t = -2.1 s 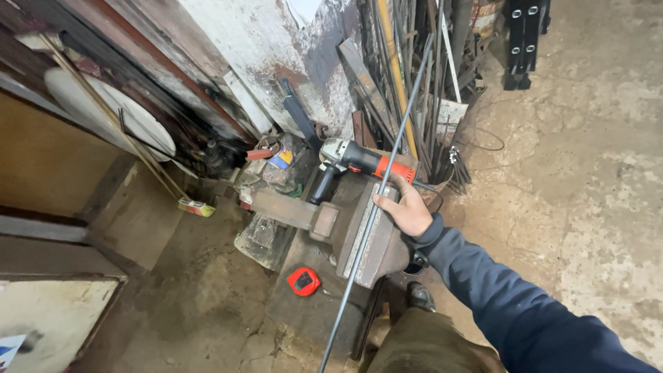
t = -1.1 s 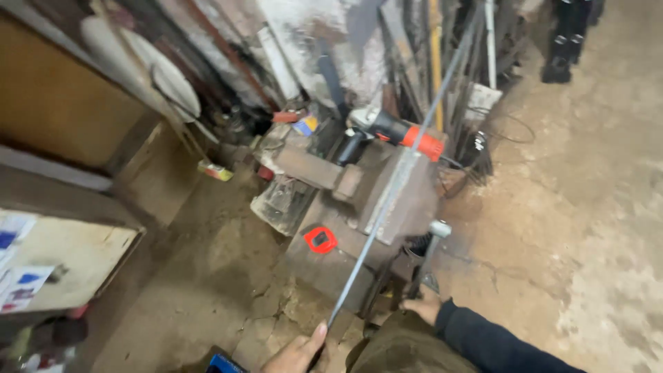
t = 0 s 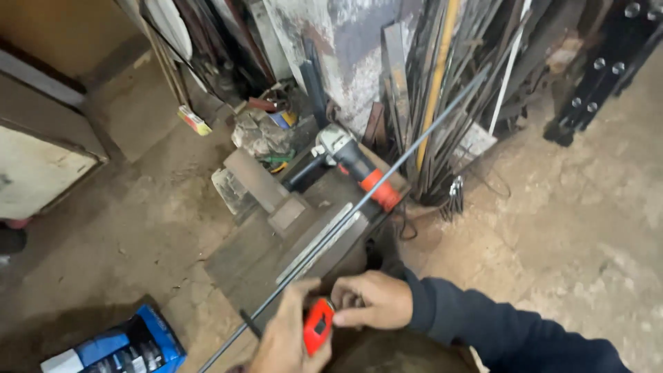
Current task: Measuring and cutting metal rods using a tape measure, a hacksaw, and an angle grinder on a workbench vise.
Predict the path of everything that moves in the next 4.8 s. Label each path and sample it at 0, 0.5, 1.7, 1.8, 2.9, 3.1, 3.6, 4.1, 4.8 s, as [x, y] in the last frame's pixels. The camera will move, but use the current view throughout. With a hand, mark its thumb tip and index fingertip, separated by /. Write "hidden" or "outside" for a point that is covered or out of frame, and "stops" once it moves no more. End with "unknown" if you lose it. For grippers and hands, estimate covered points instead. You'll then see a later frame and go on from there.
red tape measure: [318, 324] [360, 286] [321, 256] [323, 258] [326, 239] [320, 245] [312, 272] [312, 272] [302, 284]
hacksaw with yellow handle: hidden hidden hidden hidden [428, 155] [447, 162] [556, 197] [528, 230] [457, 203]
left hand: [324, 331]/[313, 281] [351, 301]/[343, 256] [327, 274]/[315, 246] [329, 276]/[315, 246] [331, 267]/[316, 238] [324, 267]/[311, 240] [315, 280]/[302, 255] [312, 280]/[302, 255] [307, 285]/[300, 273]
right hand: [338, 321]/[338, 307] [401, 232]/[397, 237] [465, 136]/[472, 133] [448, 159]/[454, 150] [424, 160]/[424, 152] [442, 169]/[447, 161] [562, 199]/[545, 210] [561, 205]/[527, 228] [476, 223]/[458, 241]

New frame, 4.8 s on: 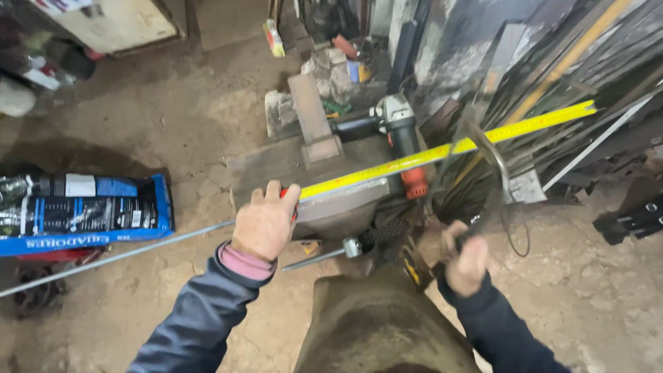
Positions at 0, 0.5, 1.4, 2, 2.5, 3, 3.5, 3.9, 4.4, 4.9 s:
red tape measure: [288, 202] [290, 206] [292, 203] [292, 203] [292, 203] [292, 202] [293, 199] [296, 189] [319, 142] [270, 145]
hacksaw with yellow handle: [471, 212] [425, 201] [421, 196] [420, 194] [418, 195] [419, 191] [421, 190] [420, 192] [420, 195] [414, 193]
left hand: [292, 211]/[292, 197] [296, 215]/[296, 199] [298, 216]/[298, 196] [297, 214]/[297, 198] [297, 215]/[297, 197] [296, 213]/[297, 194] [297, 216]/[299, 190] [300, 198]/[297, 175] [322, 155]/[324, 127] [277, 140]/[253, 120]
right hand: [478, 238]/[451, 249] [442, 230]/[418, 243] [439, 227]/[417, 241] [435, 227]/[415, 243] [434, 229]/[414, 244] [435, 226]/[415, 240] [436, 226]/[415, 240] [436, 228]/[417, 243] [434, 230]/[416, 241] [426, 228]/[411, 243]

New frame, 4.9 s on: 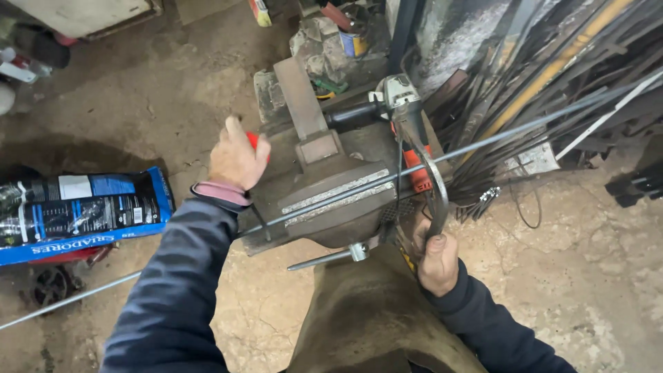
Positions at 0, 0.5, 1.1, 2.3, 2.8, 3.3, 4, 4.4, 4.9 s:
red tape measure: [256, 145] [261, 196] stops
hacksaw with yellow handle: [423, 197] [427, 185] [423, 202] [431, 193] [447, 197] [526, 203] [429, 123] [431, 126] hidden
left hand: [263, 138]/[234, 118] [273, 164]/[254, 160] [468, 321]/[435, 288] [489, 292]/[478, 304] [490, 300]/[475, 308] [458, 329]/[439, 309] [367, 325]/[354, 318] [288, 284]/[267, 275] [227, 246]/[215, 244]
right hand: [439, 241]/[420, 249] [446, 229]/[427, 245] [436, 184]/[437, 222] [412, 168]/[421, 163] [460, 145]/[448, 144] [536, 227]/[532, 231] [420, 124]/[420, 121] [438, 134]/[441, 123] [319, 296]/[328, 290]

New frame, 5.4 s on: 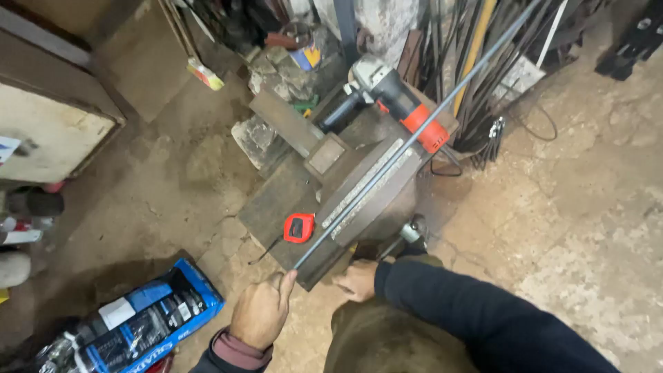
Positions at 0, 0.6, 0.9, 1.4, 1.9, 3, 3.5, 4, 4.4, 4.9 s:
orange and black angle grinder: [397, 102] [397, 102] [397, 102] [397, 102] [397, 102] [497, 146] [579, 236] [543, 193] [507, 169] [504, 164]
long steel rod: [309, 253] [308, 246] [312, 241] [308, 242] [306, 242] [349, 237] stops
metal vise handle: [386, 252] [418, 205] [422, 204] [376, 250] [370, 258] [398, 260] stops
left hand: [293, 274]/[281, 291] [298, 263]/[285, 280] [304, 259]/[287, 276] [302, 259]/[286, 276] [302, 255]/[288, 277] [532, 248]/[500, 236] [562, 233]/[525, 224] [556, 243]/[539, 227] [533, 224]/[516, 214] [513, 192]/[488, 190]
right hand: [344, 292]/[341, 283] [422, 217]/[432, 212] [425, 214]/[438, 180] [366, 292]/[357, 276] [354, 310]/[350, 291] [497, 164]/[489, 133] outside/[638, 310] [634, 269]/[622, 245] [604, 221]/[602, 190] [581, 213]/[582, 185]

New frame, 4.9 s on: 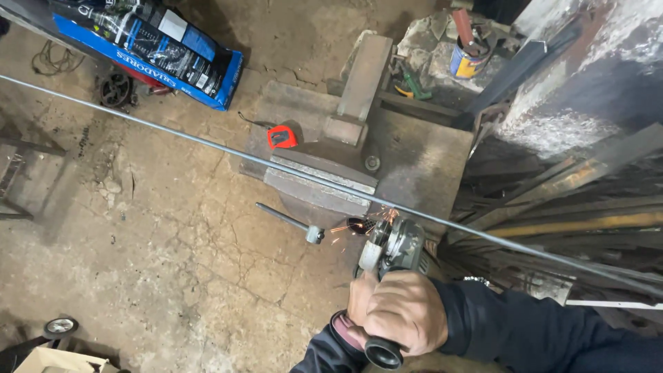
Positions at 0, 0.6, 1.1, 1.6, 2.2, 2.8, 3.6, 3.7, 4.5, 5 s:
left hand: [391, 289]/[389, 269] [397, 288]/[396, 276] [416, 282]/[392, 262] [414, 285]/[399, 266] [418, 283]/[399, 261] stops
right hand: [361, 337]/[386, 330] [364, 352]/[377, 322] [502, 246]/[529, 239] [501, 242]/[523, 237] stops

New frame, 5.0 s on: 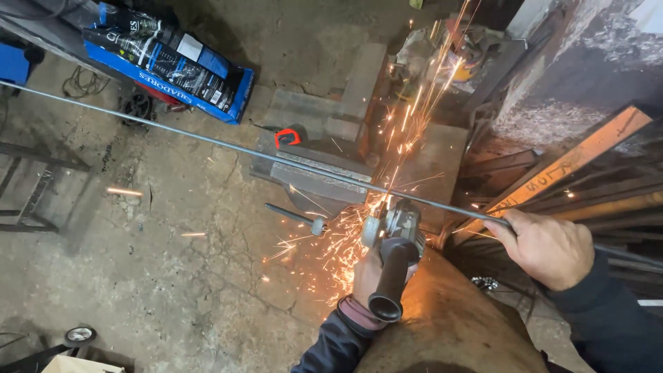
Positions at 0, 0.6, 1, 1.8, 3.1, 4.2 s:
orange and black angle grinder: [397, 245] [399, 243] [392, 256] [373, 317] [454, 198] [374, 183]
short steel rod piece: hidden hidden [532, 221] [526, 280] [581, 290] [317, 278]
left hand: [416, 267]/[397, 247] [417, 264]/[402, 244] [404, 286]/[398, 263] [387, 334]/[385, 309] [455, 201]/[456, 193] [287, 296]/[285, 283]
right hand: [487, 223]/[511, 222] [491, 219]/[513, 221] [502, 222]/[530, 223] [503, 280]/[523, 277] [564, 287]/[559, 283] [310, 273]/[304, 263]

